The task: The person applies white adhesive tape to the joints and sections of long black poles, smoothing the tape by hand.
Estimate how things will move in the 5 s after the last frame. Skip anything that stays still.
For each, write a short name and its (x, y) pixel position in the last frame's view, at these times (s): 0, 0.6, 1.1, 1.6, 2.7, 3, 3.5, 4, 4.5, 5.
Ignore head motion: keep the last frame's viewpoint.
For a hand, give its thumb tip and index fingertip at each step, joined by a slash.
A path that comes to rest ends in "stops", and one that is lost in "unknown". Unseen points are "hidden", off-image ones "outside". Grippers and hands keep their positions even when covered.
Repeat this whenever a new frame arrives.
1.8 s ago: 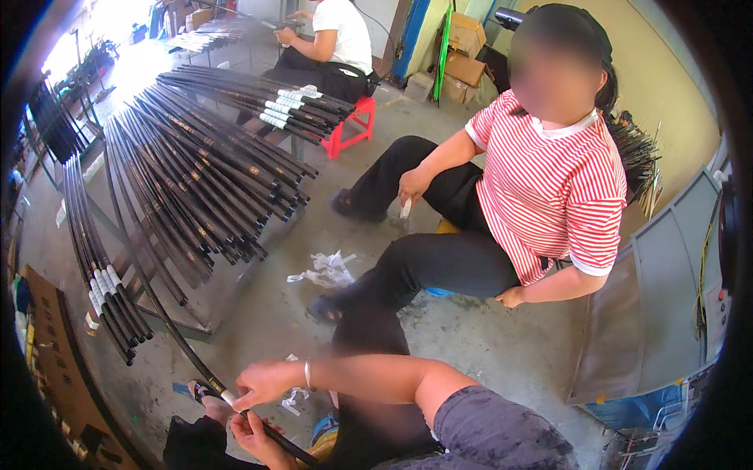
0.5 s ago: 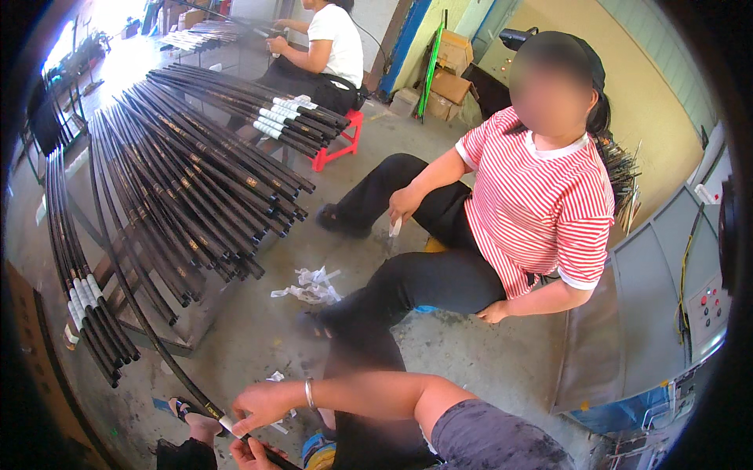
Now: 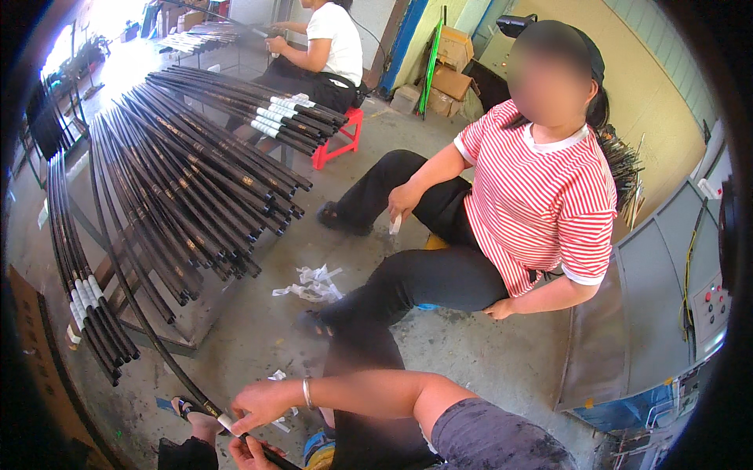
long black pole with gold lettering: (127, 294) (160, 334) (191, 365) stops
left hand: (249, 436)/(246, 432) (252, 437)/(247, 436) (264, 432)/(259, 433) (261, 435)/(257, 434) (270, 437)/(266, 431) (270, 438)/(268, 433) (272, 439)/(270, 432) (267, 439)/(261, 432) (266, 440)/(251, 426) (260, 442)/(252, 428)
right hand: (238, 433)/(249, 418) (240, 431)/(254, 419) (249, 422)/(260, 415) (250, 426)/(256, 418) (249, 430)/(255, 425) (252, 428)/(253, 426) (250, 429)/(253, 426) (250, 431)/(254, 430) stops

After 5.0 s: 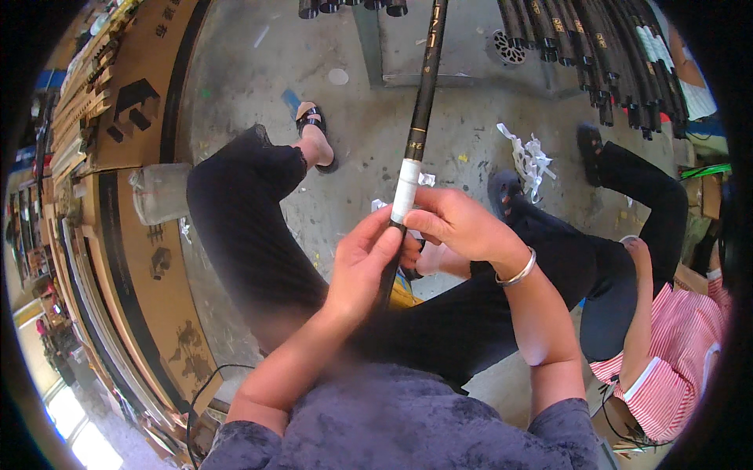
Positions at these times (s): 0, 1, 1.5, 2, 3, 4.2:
long black pole with gold lettering: (428, 82) (421, 83) (421, 83) (426, 85) (397, 39) outside
roll of white tape: hidden (435, 220) hidden hidden hidden (425, 184)
left hand: (402, 234)/(403, 208) (403, 235)/(387, 204) (393, 234)/(385, 200) (423, 230)/(410, 212) (379, 180)/(424, 174) outside
right hand: (404, 217)/(403, 215) (411, 225)/(419, 215) (405, 218)/(406, 212) (391, 214)/(397, 213) (422, 201)/(423, 172) (415, 191)/(423, 159)

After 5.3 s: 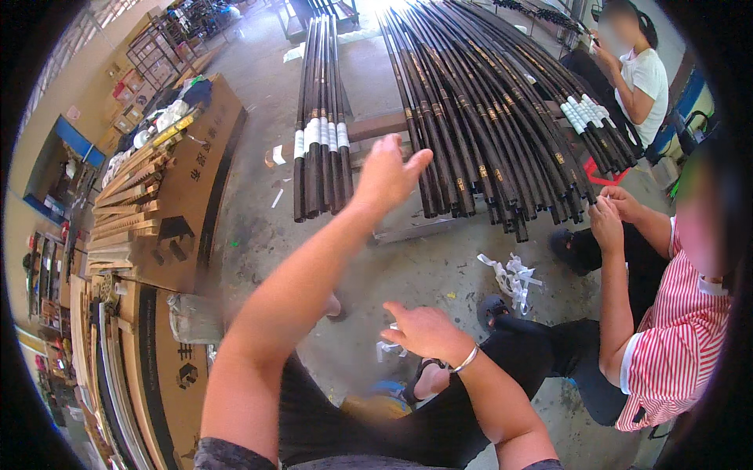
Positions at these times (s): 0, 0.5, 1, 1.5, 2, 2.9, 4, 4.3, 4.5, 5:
long black pole with gold lettering: (407, 106) (391, 106) (376, 173) (362, 184) (364, 184) (368, 171) (379, 250) stops
roll of white tape: (394, 328) (399, 326) (430, 274) (432, 279) (426, 281) (433, 281) hidden hidden hidden hidden
left hand: (422, 152)/(392, 141) (413, 158)/(407, 164) (399, 238)/(387, 229) (428, 291)/(417, 258) (421, 294)/(423, 286) (373, 219)/(384, 217) (388, 353)/(378, 323) stops
right hand: (386, 335)/(391, 306) (389, 334)/(394, 305) (433, 288)/(434, 255) (450, 290)/(451, 244) (441, 304)/(438, 262) (445, 266)/(437, 263) (386, 321)/(390, 326) stops

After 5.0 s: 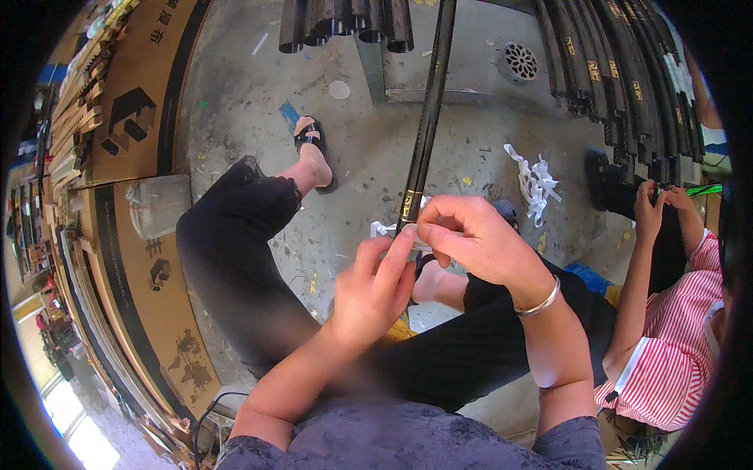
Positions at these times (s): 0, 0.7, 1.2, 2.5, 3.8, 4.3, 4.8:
long black pole with gold lettering: (429, 115) (429, 114) (428, 109) (427, 106) (413, 39) (424, 92) (429, 111)
left hand: (405, 268)/(408, 230) (406, 267)/(408, 227) (405, 265)/(406, 226) (404, 265)/(402, 226) (387, 264)/(381, 232) (395, 256)/(378, 224) (409, 260)/(388, 235)
right hand: (421, 231)/(425, 240) (423, 233)/(423, 238) (422, 233)/(422, 238) (422, 233)/(422, 239) (399, 238)/(406, 236) (406, 235)/(412, 237) (426, 247)/(430, 242)

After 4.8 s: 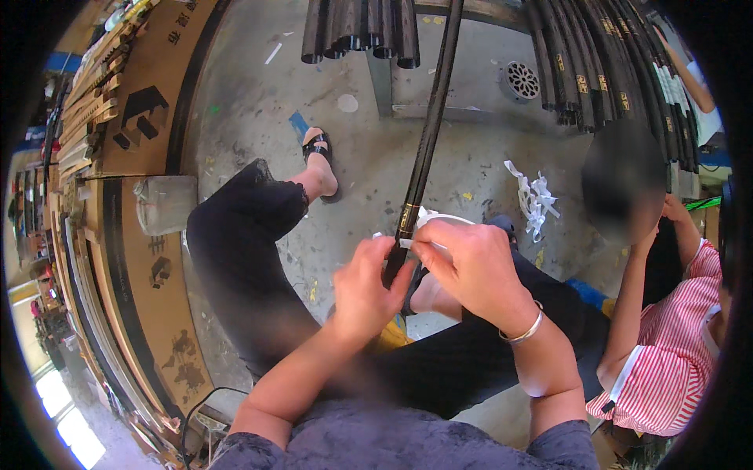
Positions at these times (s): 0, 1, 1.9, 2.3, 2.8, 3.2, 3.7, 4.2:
long black pole with gold lettering: (432, 123) (431, 124) (432, 107) (432, 109) (431, 111) (437, 106) (436, 109) (435, 114)
roll of white tape: (445, 223) hidden hidden hidden hidden hidden (434, 256) (443, 263)
left hand: (408, 263)/(389, 237) (405, 267)/(404, 241) (404, 265)/(402, 238) (404, 265)/(403, 237) (399, 269)/(394, 241) (398, 271)/(390, 242) (408, 274)/(389, 235) (400, 270)/(386, 232)
right hand: (424, 250)/(428, 245) (417, 247)/(418, 250) (416, 243)/(414, 247) (414, 244)/(414, 248) (411, 246)/(416, 249) (409, 244)/(416, 250) (415, 251)/(416, 252) (433, 257)/(426, 239)

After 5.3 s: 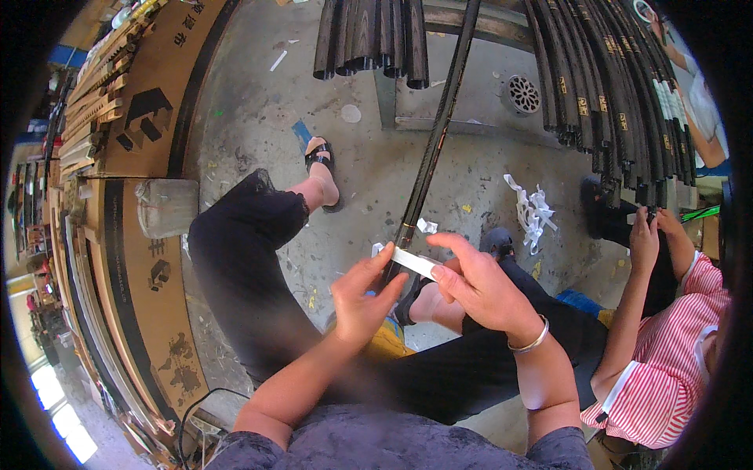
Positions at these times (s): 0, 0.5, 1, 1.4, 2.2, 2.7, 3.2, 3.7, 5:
left hand: (402, 278)/(389, 245) (401, 280)/(384, 252) (399, 277)/(391, 262) (397, 276)/(395, 264) (420, 286)/(407, 260) (406, 278)/(401, 264) (407, 279)/(407, 272) (403, 278)/(396, 265) (401, 277)/(397, 255)

